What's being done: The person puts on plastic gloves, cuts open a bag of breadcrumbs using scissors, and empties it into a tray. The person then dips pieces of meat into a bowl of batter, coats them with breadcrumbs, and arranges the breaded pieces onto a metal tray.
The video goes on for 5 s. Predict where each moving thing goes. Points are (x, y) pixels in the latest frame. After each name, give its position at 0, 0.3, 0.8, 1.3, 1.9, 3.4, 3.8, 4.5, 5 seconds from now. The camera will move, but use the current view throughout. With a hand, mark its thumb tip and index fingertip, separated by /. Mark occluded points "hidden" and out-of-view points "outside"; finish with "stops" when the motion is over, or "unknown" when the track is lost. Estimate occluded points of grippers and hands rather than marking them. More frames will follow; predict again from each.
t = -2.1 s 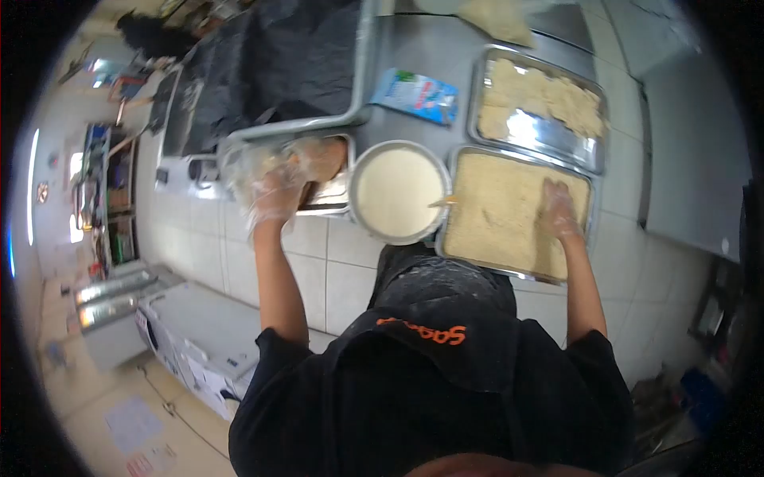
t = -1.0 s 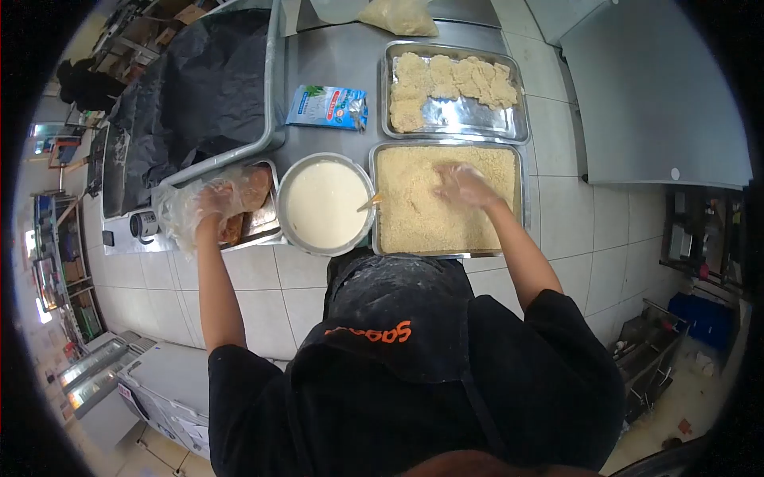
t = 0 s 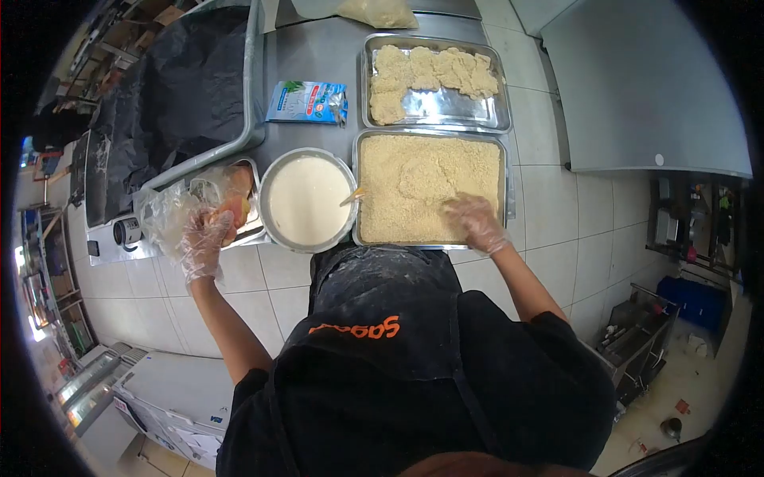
meat cutlet: (424, 179) (424, 179) hidden hidden (430, 183) (420, 90) (416, 98) (413, 106) (413, 106)
meat cutlet: (227, 215) (262, 215) (298, 219) (298, 220) (285, 208) (287, 222) (284, 227) (303, 219) (286, 203)
left hand: (231, 217)/(219, 212) (261, 222)/(252, 209) (293, 227)/(285, 214) (297, 224)/(286, 214) (297, 212)/(284, 208) (295, 220)/(279, 223) (294, 224)/(278, 228) (306, 231)/(308, 224) (299, 206)/(286, 198)
right hand: (461, 222)/(447, 209) (461, 200)/(469, 176) (387, 198)/(405, 158) (408, 200)/(421, 162) (448, 179)/(445, 176) (435, 98)/(429, 83) (426, 85)/(417, 71) (350, 206)/(348, 202) (350, 203)/(348, 200)

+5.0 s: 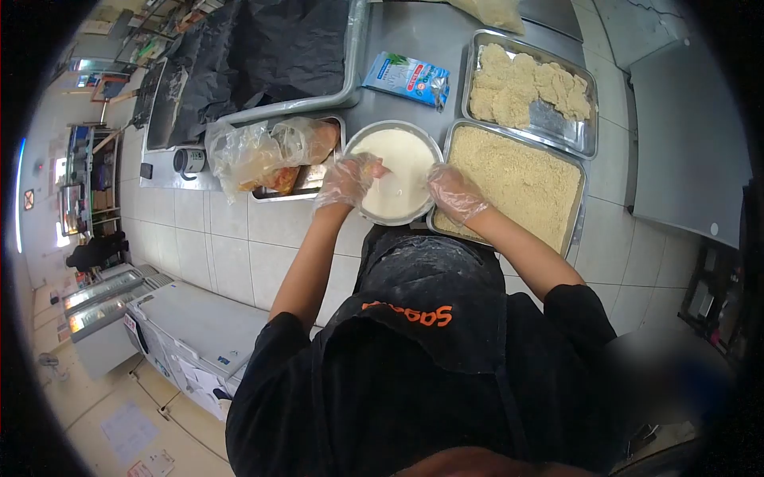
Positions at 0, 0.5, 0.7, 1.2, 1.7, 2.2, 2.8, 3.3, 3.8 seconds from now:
meat cutlet: (374, 168) (374, 168) (372, 167) (376, 170) (368, 175) (391, 168) (499, 191) hidden hidden
metal spoon: (427, 185) (413, 184) (406, 184) (419, 190) (437, 178) stops
left hand: (386, 175)/(374, 164) (399, 197)/(391, 180) (387, 185)/(382, 172) (387, 177)/(374, 172) (365, 174)/(352, 170) (400, 171)/(393, 159) (443, 176)/(435, 163) (293, 148)/(287, 140) (268, 144)/(259, 141)
right hand: (436, 185)/(434, 182) (448, 187)/(446, 185) (445, 190)/(442, 186) (457, 197)/(454, 194) (564, 215)/(579, 209) (576, 228)/(585, 221) (527, 217)/(541, 203) (536, 187)/(539, 166) (467, 209)/(476, 173)

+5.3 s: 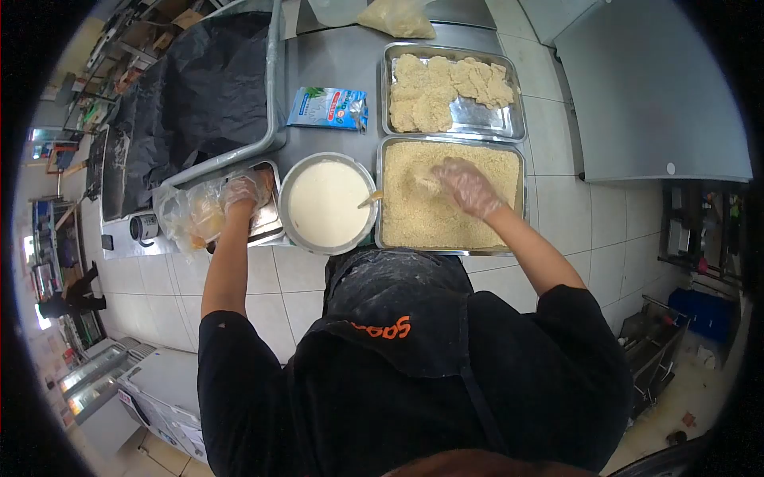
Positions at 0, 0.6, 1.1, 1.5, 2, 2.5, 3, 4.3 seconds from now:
meat cutlet: (430, 181) (437, 182) hidden hidden hidden (447, 175) (461, 153) (463, 115)
meat cutlet: hidden hidden (217, 195) (202, 200) (291, 210) (297, 206) (298, 205) (303, 202)
left hand: (257, 181)/(248, 181) (237, 191)/(233, 188) (219, 197)/(211, 193) (182, 207)/(187, 195) (277, 199)/(282, 193) (306, 206)/(303, 196) (300, 206)/(294, 200) (311, 214)/(307, 211)
right hand: (448, 191)/(437, 174) (477, 207)/(487, 185) (416, 197)/(424, 166) (429, 195)/(434, 162) (464, 180)/(473, 173) (445, 187)/(451, 168) (469, 164)/(467, 141) (372, 198)/(369, 194)

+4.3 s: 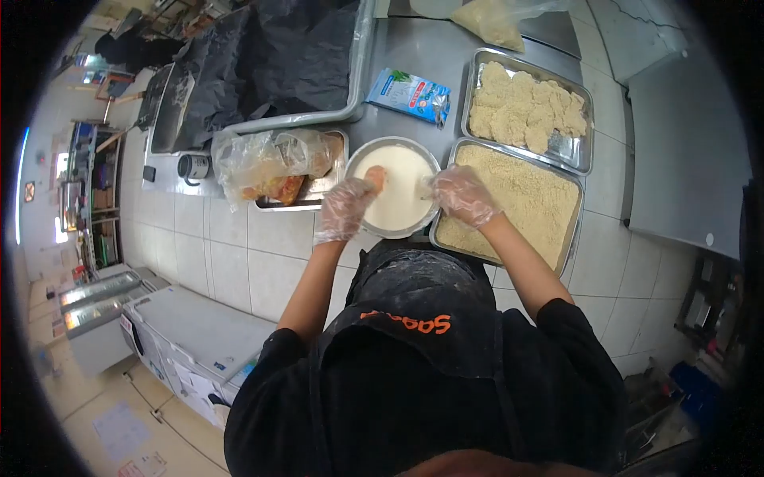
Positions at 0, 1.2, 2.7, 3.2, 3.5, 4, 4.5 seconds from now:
meat cutlet: (374, 180) (391, 174) (472, 202) hidden hidden hidden hidden
metal spoon: (427, 194) (406, 207) (432, 214) stops
left hand: (379, 193)/(375, 190) (390, 197)/(389, 186) (479, 200)/(470, 186) (371, 175)/(364, 168) (276, 162)/(271, 158) (307, 147)/(303, 140) (316, 154)/(312, 151)
right hand: (440, 194)/(438, 189) (432, 234)/(435, 228) (540, 244)/(560, 233) (515, 209)/(517, 194) (527, 208)/(527, 187) (462, 224)/(470, 182) (489, 195)/(495, 173)

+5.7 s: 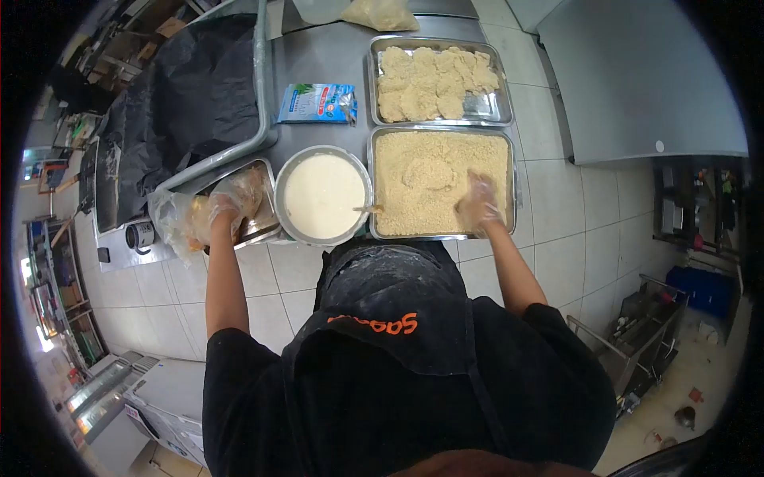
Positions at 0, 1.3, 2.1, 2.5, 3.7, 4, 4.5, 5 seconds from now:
meat cutlet: (429, 174) (453, 174) (456, 182) (471, 118) (470, 101) stops
meat cutlet: hidden hidden hidden hidden (246, 199) (216, 214) (169, 208) (285, 188)
metal spoon: (369, 209) (369, 209) (369, 209) (369, 209) (369, 209) (369, 209) (369, 209) (355, 217)
clear plastic bag of meat: (203, 209) (202, 213) (204, 215) (200, 215) (207, 216) (190, 220) (201, 215) (201, 215)
left hand: (237, 202)/(231, 196) (251, 186)/(242, 184) (250, 182)/(243, 184) (252, 180)/(243, 184) (234, 212)/(231, 208) (221, 215)/(221, 209) (165, 209)/(169, 202) (296, 191)/(291, 188)
right hand: (469, 198)/(475, 174) (454, 167)/(455, 163) (456, 186)/(457, 169) (488, 119)/(482, 101) (263, 173)/(253, 167) (235, 192)/(232, 193) (261, 182)/(267, 176) (360, 220)/(369, 213)

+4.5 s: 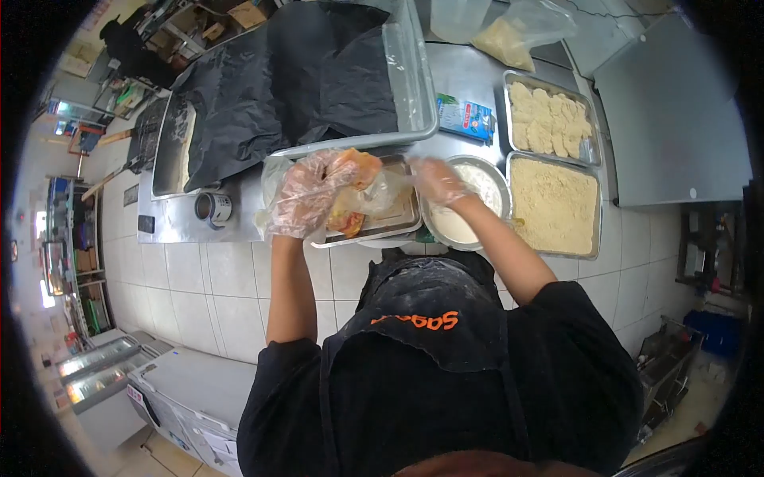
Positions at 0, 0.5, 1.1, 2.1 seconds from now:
meat cutlet: (356, 168) (460, 185) (460, 203) (444, 202)
metal spoon: (513, 221) (494, 227) (497, 215) (504, 224)
left hand: (357, 168)/(349, 162) (475, 191)/(461, 187) (464, 203)/(454, 194) (441, 207)/(443, 196)
right hand: (417, 176)/(419, 171) (499, 229)/(504, 224) (511, 219)/(508, 215) (515, 226)/(516, 221)

